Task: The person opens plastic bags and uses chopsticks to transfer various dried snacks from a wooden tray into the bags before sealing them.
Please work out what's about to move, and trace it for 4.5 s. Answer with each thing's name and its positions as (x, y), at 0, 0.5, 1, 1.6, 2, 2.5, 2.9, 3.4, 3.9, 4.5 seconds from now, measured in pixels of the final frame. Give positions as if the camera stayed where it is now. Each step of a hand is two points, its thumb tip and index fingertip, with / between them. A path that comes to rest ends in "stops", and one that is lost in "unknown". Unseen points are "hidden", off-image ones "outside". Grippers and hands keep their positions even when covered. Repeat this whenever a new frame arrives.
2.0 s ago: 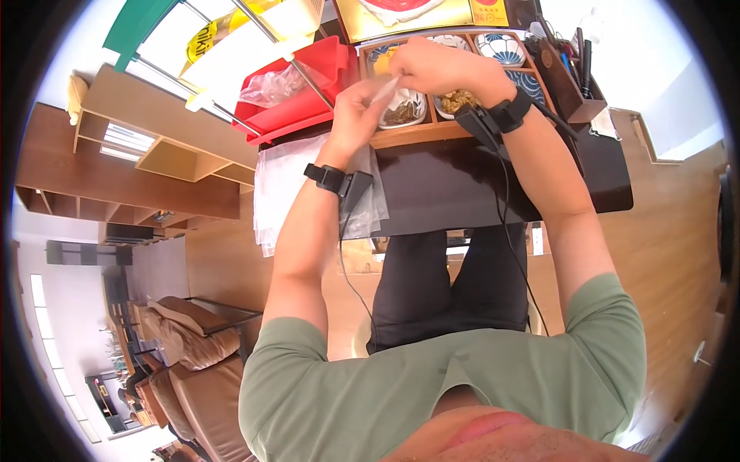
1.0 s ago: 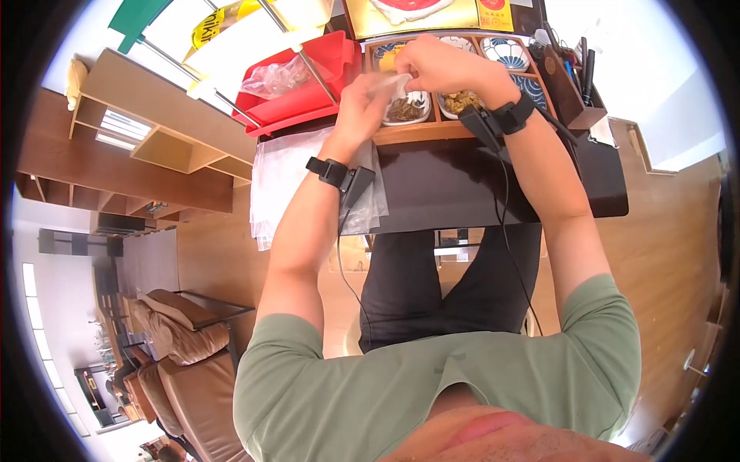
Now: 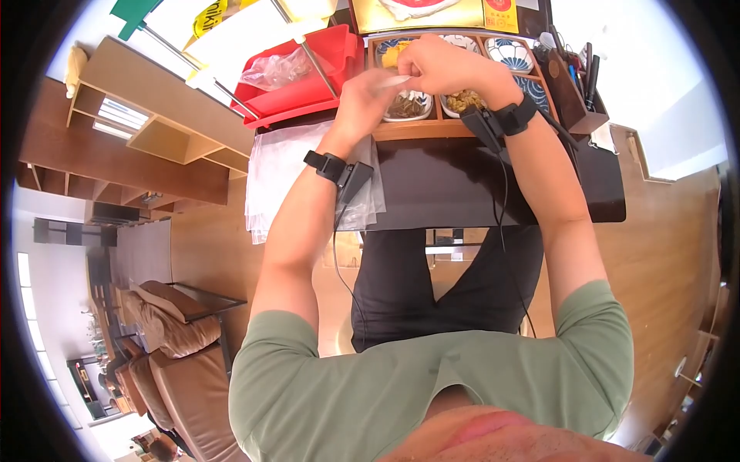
small white paper sachet: (394, 82) (399, 76) (400, 72) (400, 75) (404, 84) (396, 72) (394, 69) (402, 70) (401, 67) (397, 74)

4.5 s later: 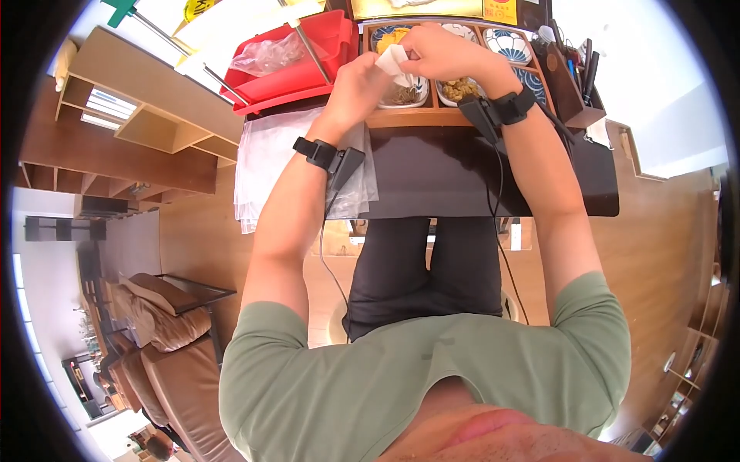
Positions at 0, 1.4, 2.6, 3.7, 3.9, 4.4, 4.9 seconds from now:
small white paper sachet: (393, 60) (382, 52) (376, 54) (375, 53) (377, 57) stops

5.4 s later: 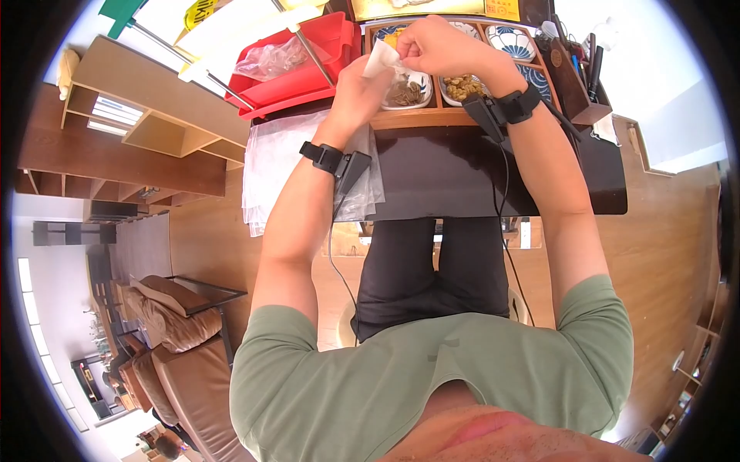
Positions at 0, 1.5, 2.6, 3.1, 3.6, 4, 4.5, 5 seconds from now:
left hand: (390, 71)/(393, 63) (384, 65)/(387, 59) (391, 70)/(390, 57) (398, 72)/(391, 54) (396, 74)/(390, 58) (393, 71)/(393, 58) (392, 70)/(387, 66) (394, 71)/(382, 74)

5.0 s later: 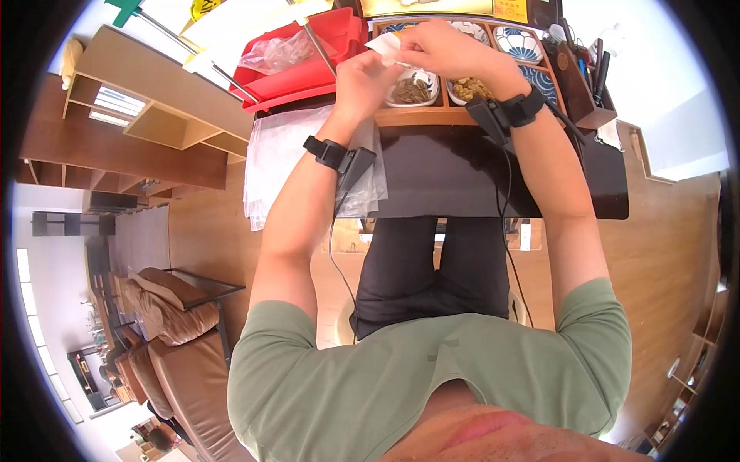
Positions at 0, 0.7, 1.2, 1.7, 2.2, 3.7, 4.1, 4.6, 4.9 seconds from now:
small white paper sachet: (384, 45) (386, 42) (385, 43) (384, 41) (400, 44) (636, 138) (612, 131) stops
left hand: (401, 69)/(388, 71) (397, 65)/(387, 62) (395, 62)/(390, 48) (390, 62)/(384, 61) (398, 60)/(400, 58) (262, 29)/(260, 37) (206, 49)/(214, 68) (207, 69)/(215, 84) (216, 66)/(224, 80)
right hand: (402, 55)/(416, 52) (405, 55)/(412, 51) (406, 56)/(406, 49) (405, 56)/(405, 51) (406, 52)/(410, 48) (631, 149)/(627, 156) (608, 135)/(604, 143) (613, 177)/(615, 178) (398, 220)/(383, 187)

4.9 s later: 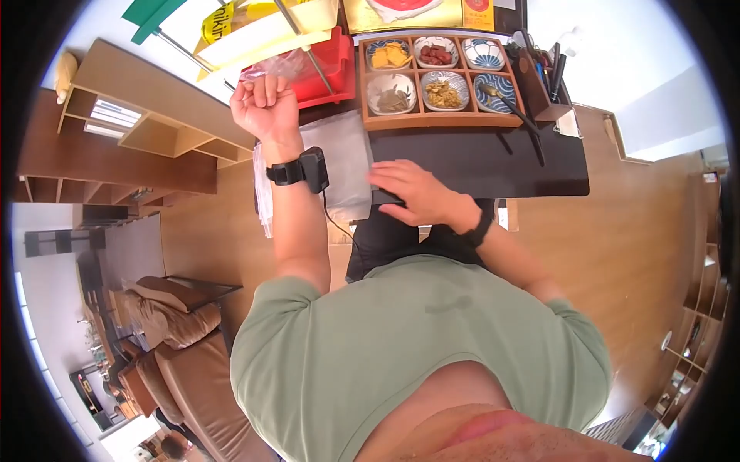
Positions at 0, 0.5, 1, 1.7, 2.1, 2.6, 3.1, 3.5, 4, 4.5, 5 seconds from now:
clear zip bag: (335, 162) (335, 162) (337, 172) (357, 180) (355, 176) (375, 170) (421, 167) stops
left hand: (240, 86)/(247, 98) (243, 119)/(250, 132) (335, 218)/(321, 174) (312, 202)/(314, 192) (303, 178)/(305, 173) (327, 169)/(328, 167) (406, 159)/(403, 155) (288, 73)/(278, 70) (270, 42)/(266, 31) (263, 42)/(260, 33) (274, 51)/(269, 39)
right hand: (390, 204)/(376, 179) (371, 206)/(358, 194) (401, 160)/(396, 156) (437, 158)/(431, 163) (434, 165)/(428, 167) (459, 159)/(454, 153) (435, 183)/(439, 164) (438, 173)/(440, 171) (438, 178)/(442, 176) (436, 177)/(439, 176) (441, 173)/(441, 167)

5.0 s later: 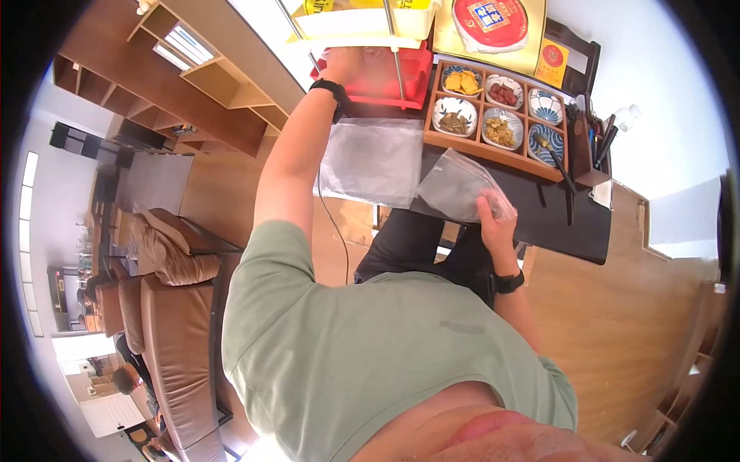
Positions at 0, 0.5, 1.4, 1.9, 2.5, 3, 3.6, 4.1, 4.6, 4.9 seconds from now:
clear zip bag: (461, 187) (478, 181) (491, 192) (495, 188) (490, 167) (494, 177) (515, 171) (510, 202) (475, 164) (481, 203)
left hand: (362, 42)/(360, 30) (361, 104)/(355, 100) (491, 158)/(487, 169) (490, 158)/(494, 167) (489, 135)/(491, 148) (501, 181)/(493, 182) (488, 160)/(488, 152) (487, 185)/(483, 177) (484, 127)/(475, 132) (494, 188)/(486, 176)
right hand: (479, 199)/(480, 195) (496, 193)/(491, 189) (514, 178)/(511, 169) (512, 172)/(512, 166) (520, 143)/(547, 127) (505, 158)/(500, 175) (553, 159)/(544, 172) (538, 155)/(525, 161) (495, 214)/(495, 213) (515, 200)/(526, 168)

